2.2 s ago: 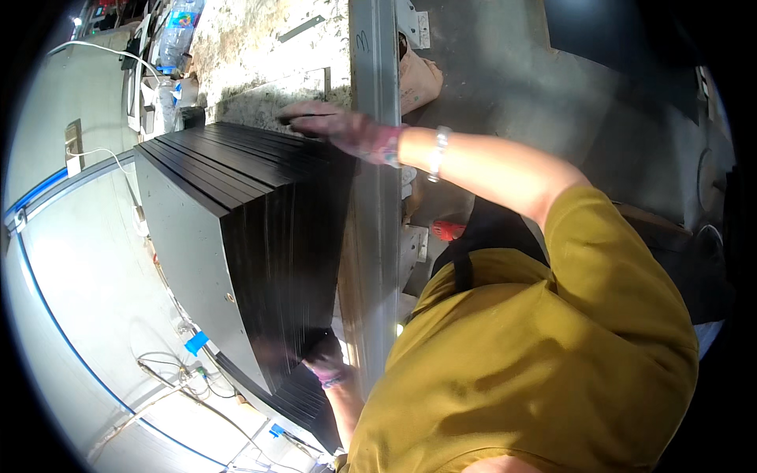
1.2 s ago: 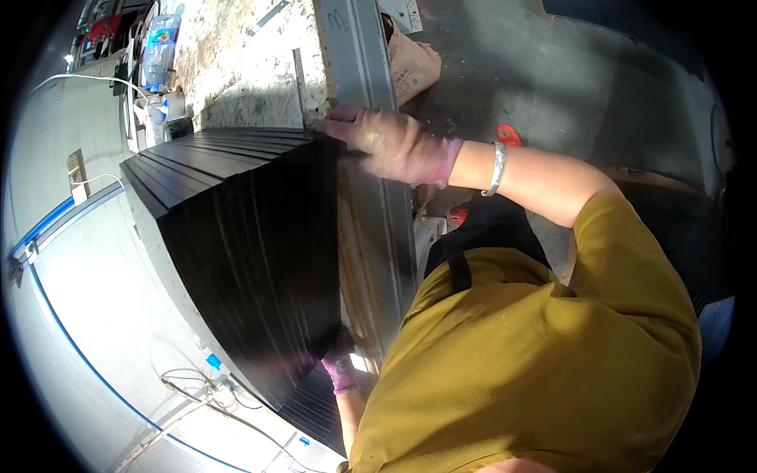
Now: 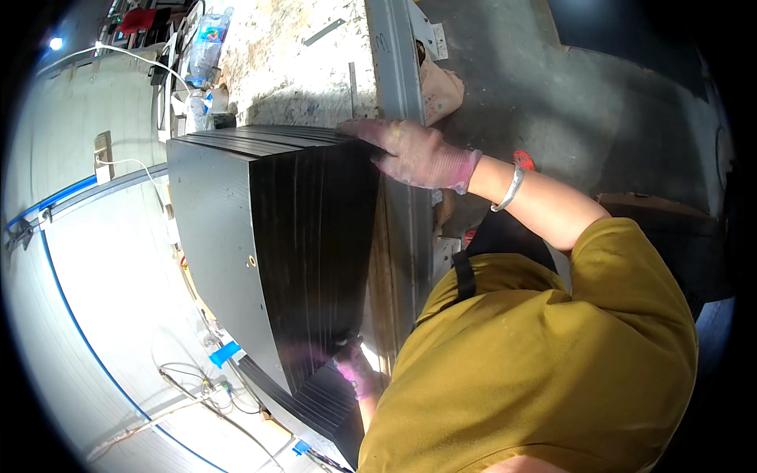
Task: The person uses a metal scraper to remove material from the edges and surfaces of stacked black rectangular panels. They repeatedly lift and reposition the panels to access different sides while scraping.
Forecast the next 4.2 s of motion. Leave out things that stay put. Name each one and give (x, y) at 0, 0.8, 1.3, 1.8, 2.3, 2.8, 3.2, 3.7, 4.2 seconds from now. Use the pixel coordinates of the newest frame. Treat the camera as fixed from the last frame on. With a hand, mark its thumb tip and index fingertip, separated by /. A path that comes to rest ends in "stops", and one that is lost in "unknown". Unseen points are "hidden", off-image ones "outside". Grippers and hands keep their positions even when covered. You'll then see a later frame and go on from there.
stack of black panels: (270, 242) (281, 234) (284, 235) (280, 224) (277, 229) (284, 229) (289, 225) (275, 235) (286, 241)
left hand: (354, 336)/(357, 338) (344, 335)/(329, 329) (297, 351)/(299, 327) (270, 383)/(267, 344) (263, 392)/(258, 355) (277, 367)/(279, 338) (275, 391)/(269, 357) (276, 380)/(278, 353) (293, 371)/(273, 368)
right hand: (376, 156)/(345, 125) (340, 80)/(327, 78) (291, 114)/(282, 116) (281, 84)/(258, 103) (269, 77)/(232, 108) (265, 95)/(236, 117) (321, 155)/(281, 103) (304, 201)/(250, 132) (395, 154)/(364, 103)

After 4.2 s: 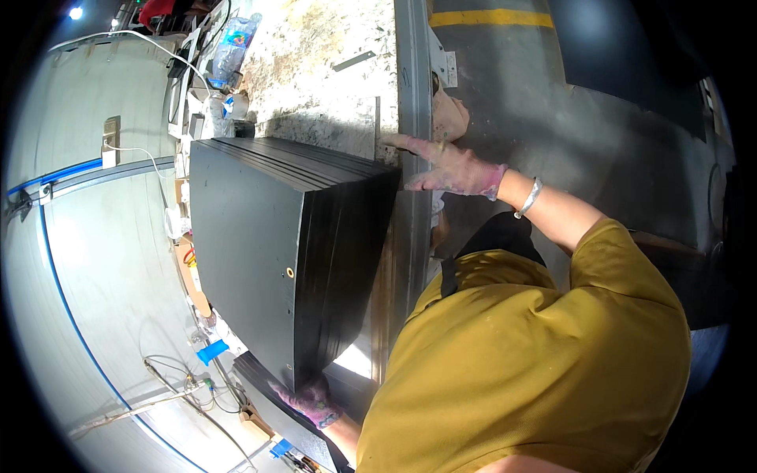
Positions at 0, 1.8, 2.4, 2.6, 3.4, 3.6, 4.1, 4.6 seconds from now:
stack of black panels: (290, 248) (290, 227) (290, 227) (290, 227) (290, 227) (290, 227) (297, 246) (298, 246)
left hand: (292, 372)/(270, 368) (330, 203)/(317, 179) (314, 209)/(308, 181) (321, 197)/(320, 187) (377, 322)/(383, 312) (382, 334)/(396, 327) (325, 348)/(328, 332) (322, 346)/(327, 328)
right hand: (412, 188)/(389, 138) (366, 203)/(338, 153) (358, 62)/(348, 52) (354, 67)/(357, 62) (302, 91)/(294, 86) (324, 107)/(308, 96) (345, 133)/(323, 142) (357, 142)/(334, 147)

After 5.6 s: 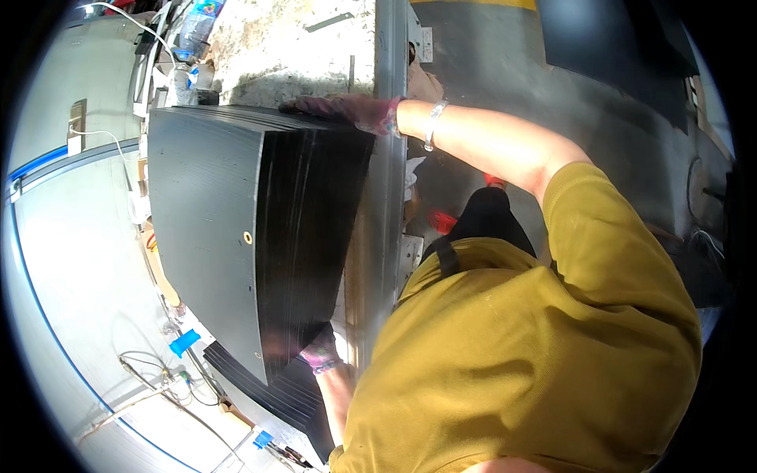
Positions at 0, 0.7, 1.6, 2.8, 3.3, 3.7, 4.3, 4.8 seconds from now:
metal scraper blade: (328, 21) (318, 27) hidden hidden hidden hidden (316, 123) (309, 111)
left hand: (317, 312)/(298, 302) (217, 395)/(205, 368) (221, 222)/(204, 177) (216, 223)/(201, 175) (214, 223)/(201, 174) (218, 224)/(203, 175) stops
right hand: (316, 95)/(293, 102) (331, 29)/(328, 22) (406, 133)/(401, 121) (392, 131)/(388, 121) (381, 140)/(379, 134) (368, 135)/(365, 122) (314, 152)/(307, 113) (303, 134)/(297, 116)

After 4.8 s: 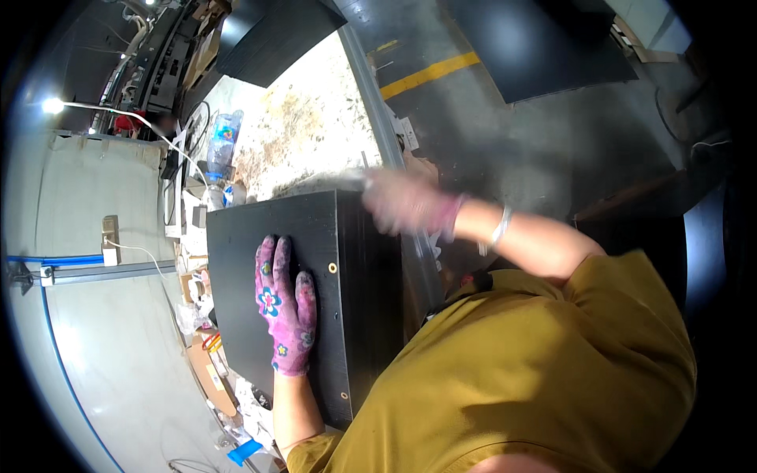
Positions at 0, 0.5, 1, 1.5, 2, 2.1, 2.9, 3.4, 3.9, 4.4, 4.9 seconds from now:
metal scraper blade: (352, 180) (346, 188) (385, 195) (344, 186) (351, 183) (377, 186) (351, 183) (393, 192) (387, 198) (392, 190) (401, 209)
left hand: (300, 276)/(282, 243) (301, 277)/(282, 243) (301, 277)/(282, 243) (301, 277)/(282, 243) (302, 277)/(283, 243) (302, 276)/(282, 243) (300, 277)/(281, 243) (301, 278)/(279, 244) (296, 285)/(276, 252) (292, 289)/(267, 257) (290, 289)/(263, 259)
right hand: (353, 194)/(343, 188) (353, 190)/(357, 200) (380, 192)/(378, 195) (356, 196)/(360, 200) (362, 198)/(359, 195) (370, 195)/(369, 195) (369, 199)/(370, 201) (394, 211)/(390, 206) (398, 216)/(395, 211) (406, 215)/(400, 209) (408, 219)/(408, 220)

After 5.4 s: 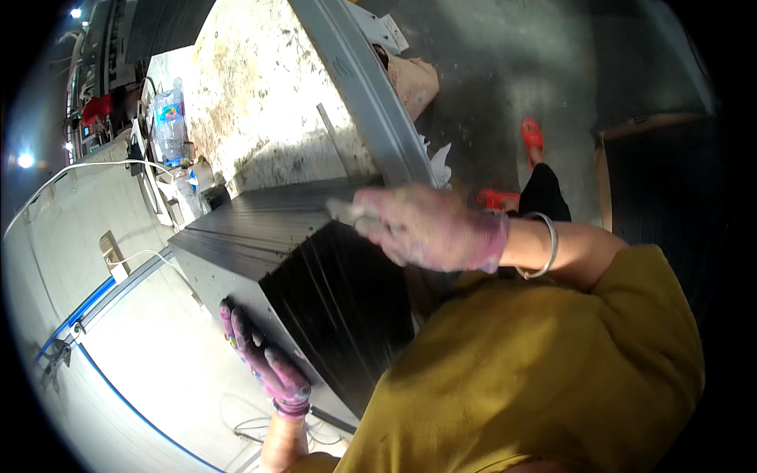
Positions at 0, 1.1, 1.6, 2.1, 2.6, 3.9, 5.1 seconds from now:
metal scraper blade: (347, 213) (383, 170) (365, 177) (277, 244) (232, 390) (418, 141) (456, 110)
left hand: (270, 352)/(233, 311) (270, 349)/(233, 309) (272, 348)/(236, 309) (272, 334)/(240, 302) (275, 330)/(244, 303) (306, 293)/(248, 236) (369, 197)/(361, 190)
right hand: (370, 216)/(369, 210) (392, 196)/(390, 185) (372, 213)/(370, 203) (308, 276)/(307, 264) (274, 350)/(269, 327) (427, 141)/(422, 137) (473, 117)/(476, 131)

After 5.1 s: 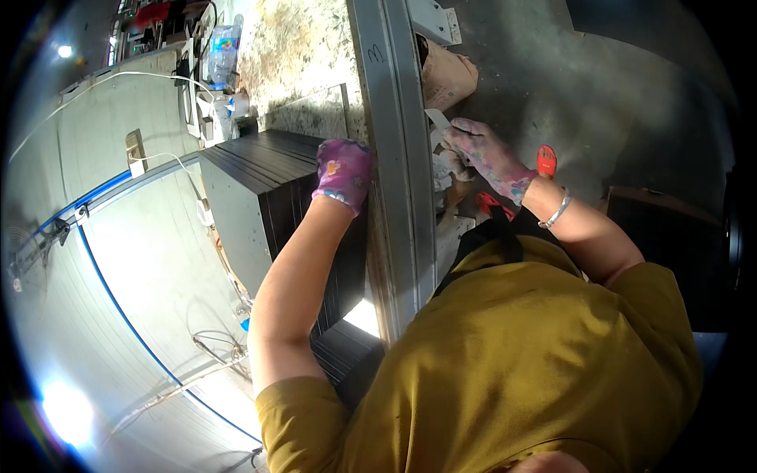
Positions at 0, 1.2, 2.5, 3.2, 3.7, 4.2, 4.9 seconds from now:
metal scraper blade: (439, 122) (418, 152) (352, 143) (390, 150) (394, 130) (335, 167) (238, 210)
left hand: (358, 164)/(355, 157) (337, 144)/(339, 136) (236, 185)/(240, 160) (234, 185)/(238, 157) (233, 183)/(238, 157) (237, 178)/(241, 154) (237, 186)/(238, 166)
right hand: (450, 131)/(449, 142) (425, 162)/(420, 158) (364, 166)/(355, 164) (388, 160)/(392, 163) (398, 149)/(395, 149) (336, 169)/(336, 171) (260, 240)/(267, 225)

